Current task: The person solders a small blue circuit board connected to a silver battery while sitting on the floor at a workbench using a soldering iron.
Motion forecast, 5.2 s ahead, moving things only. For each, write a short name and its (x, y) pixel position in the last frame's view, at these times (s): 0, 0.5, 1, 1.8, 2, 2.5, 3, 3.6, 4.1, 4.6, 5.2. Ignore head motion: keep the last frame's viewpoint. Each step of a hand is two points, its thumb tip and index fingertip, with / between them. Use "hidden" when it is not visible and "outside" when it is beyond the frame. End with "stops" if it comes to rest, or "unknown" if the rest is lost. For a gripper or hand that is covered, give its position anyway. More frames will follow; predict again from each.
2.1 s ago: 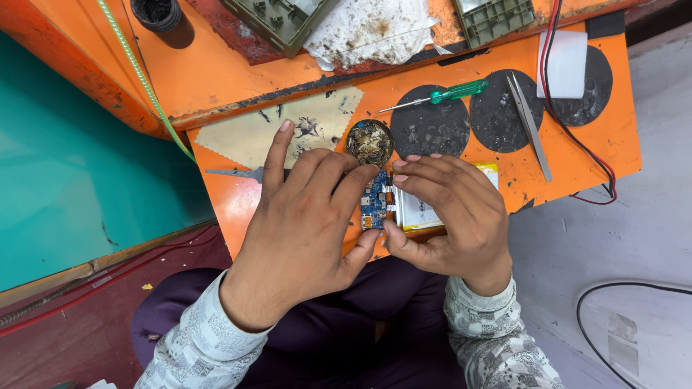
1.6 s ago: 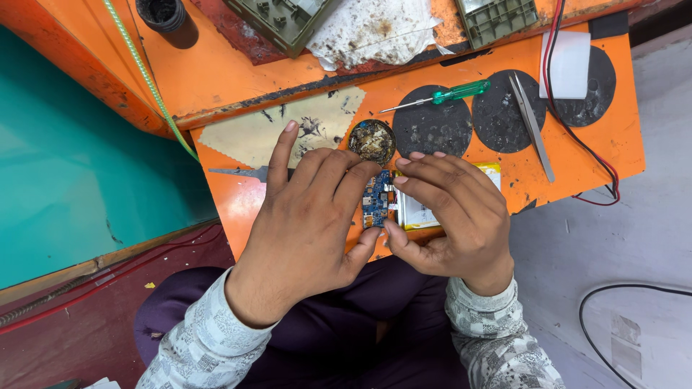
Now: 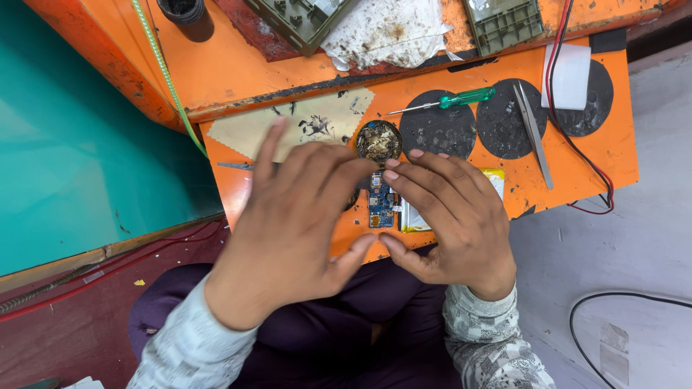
small blue circuit board: (382, 200) (384, 202) (392, 204) (397, 199) (397, 199) (397, 199) (385, 201) stops
silver battery with yellow edges: (450, 201) (453, 204) (461, 206) (466, 199) (466, 199) (466, 199) (456, 201) stops
metal tweezers: (533, 134) (533, 134) (533, 134) (537, 140) (555, 144) (385, 242) (358, 174) (354, 182) (364, 195) (367, 200) (371, 202)
left hand: (372, 237)/(367, 167) (336, 220)/(320, 203) (338, 225)/(325, 210) (361, 227)/(347, 212) (364, 223)/(351, 208) (376, 245)/(378, 232) (351, 210)/(349, 195) (352, 217)/(347, 198) (362, 235)/(362, 190) (367, 241)/(363, 187) (374, 246)/(362, 182)
right hand: (378, 229)/(389, 173) (377, 226)/(391, 175) (377, 228)/(393, 182) (538, 156)/(544, 151) (548, 167)/(561, 162) (391, 270)/(413, 255) (374, 232)/(385, 157) (366, 225)/(385, 164) (363, 227)/(389, 172) (368, 228)/(387, 172) (376, 230)/(378, 180)

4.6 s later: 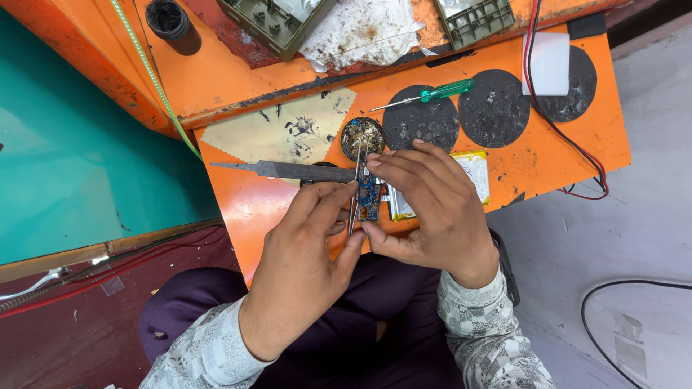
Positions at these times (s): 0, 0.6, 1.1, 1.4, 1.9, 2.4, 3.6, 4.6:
small blue circuit board: (369, 196) (369, 199) (367, 199) (366, 198) (358, 196) (353, 191) (357, 199) (375, 222)
silver battery with yellow edges: (438, 186) (436, 187) (434, 187) (435, 187) (437, 188) (436, 188) (436, 186) (464, 147)
left hand: (361, 235)/(353, 183) (367, 240)/(352, 178) (372, 238)/(360, 165) (369, 233)/(366, 166) (360, 235)/(356, 164) (354, 232)/(352, 168) (358, 236)/(358, 178) (357, 258)/(377, 227)
right hand: (361, 223)/(375, 167) (369, 225)/(366, 175) (385, 223)/(380, 172) (383, 223)/(383, 187) (382, 222)/(384, 173) (383, 221)/(386, 176) (390, 216)/(399, 174) (430, 172)/(440, 167)

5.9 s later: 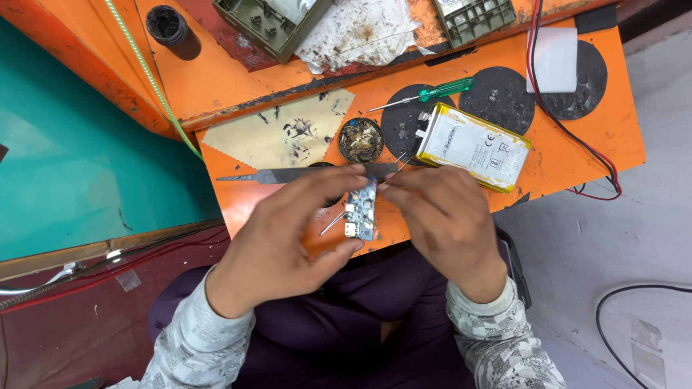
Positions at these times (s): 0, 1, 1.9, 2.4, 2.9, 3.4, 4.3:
small blue circuit board: (361, 210) (367, 205) (356, 191) (358, 193) (367, 193) (367, 187) (372, 187)
silver battery with yellow edges: (474, 148) (457, 195) (424, 189) (425, 187) (438, 193) stops
left hand: (354, 246)/(362, 184) (364, 242)/(370, 178) (357, 230)/(359, 166) (359, 227)/(358, 172) (362, 228)/(371, 179) (360, 225)/(366, 179) (371, 229)/(366, 182)
right hand: (400, 199)/(387, 187) (427, 236)/(439, 179) (402, 231)/(397, 178) (400, 229)/(397, 176) (411, 233)/(414, 180) (410, 232)/(414, 179) (403, 229)/(411, 175)

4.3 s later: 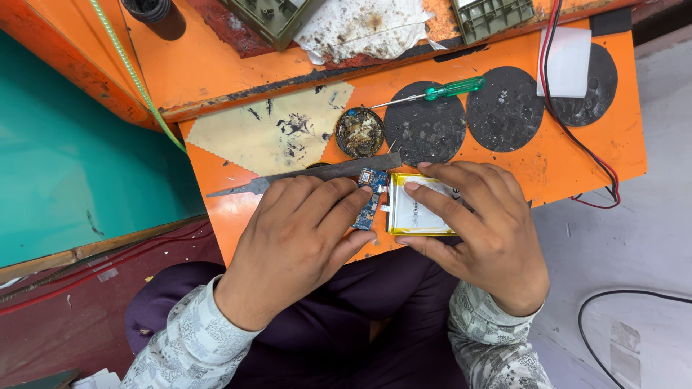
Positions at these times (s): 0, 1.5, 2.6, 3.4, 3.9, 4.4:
right hand: (400, 241)/(412, 186) (381, 241)/(391, 190) (379, 235)/(392, 186) (383, 240)/(411, 181) (423, 236)/(438, 178) (429, 243)/(428, 185)

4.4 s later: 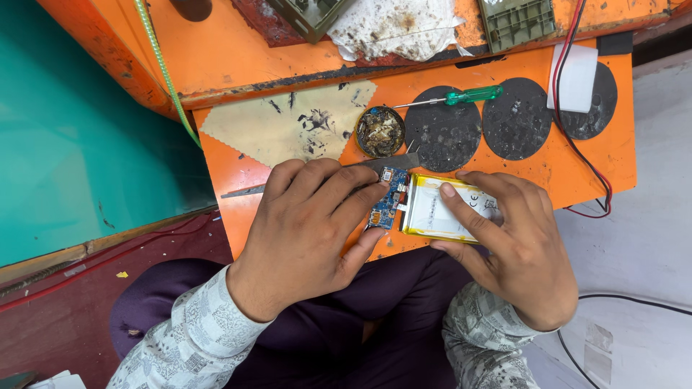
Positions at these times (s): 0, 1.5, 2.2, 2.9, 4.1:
silver battery with yellow edges: (453, 210) (453, 211) (452, 211) (455, 212) (439, 275)
flat metal file: (350, 169) (350, 169) (350, 169) (350, 169) (338, 201)
left hand: (378, 235)/(381, 186) (378, 233)/(379, 187) (378, 233)/(379, 188) (366, 228)/(375, 181) (310, 198)/(309, 190)
right hand: (436, 249)/(441, 191) (436, 252)/(442, 195) (434, 251)/(441, 194) (437, 248)/(445, 193) outside

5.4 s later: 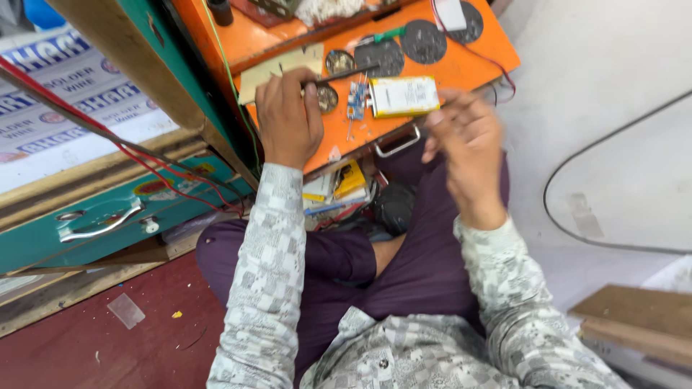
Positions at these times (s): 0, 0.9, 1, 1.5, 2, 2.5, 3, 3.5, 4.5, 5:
small blue circuit board: (357, 100) (357, 91) (357, 90) (357, 84) (353, 53) (354, 49) hidden hidden hidden hidden
silver battery with yellow edges: (404, 96) (404, 96) (404, 96) (408, 68) (394, 19) (392, 16) (399, 7) (401, 13) (399, 6) (396, 12)
flat metal file: (330, 78) (487, 84) (485, 76) (446, 50) outside outside outside outside (408, 14) (402, 10)
left hand: (312, 88)/(311, 81) (399, 116)/(404, 41) (389, 118)/(395, 46) (364, 93)/(383, 49) (367, 63)/(360, 13) (373, 62)/(357, 6) (402, 51)/outside (397, 51)/(381, 1) (394, 44)/outside (392, 47)/outside
right hand: (433, 118)/(439, 98) (486, 89)/(478, 82) (482, 86)/(473, 79) (417, 98)/(428, 47) (410, 52)/(402, 3) (405, 54)/(398, 3) (422, 23)/outside (434, 21)/(426, 2) (412, 29)/(406, 20) (416, 16)/(407, 6)

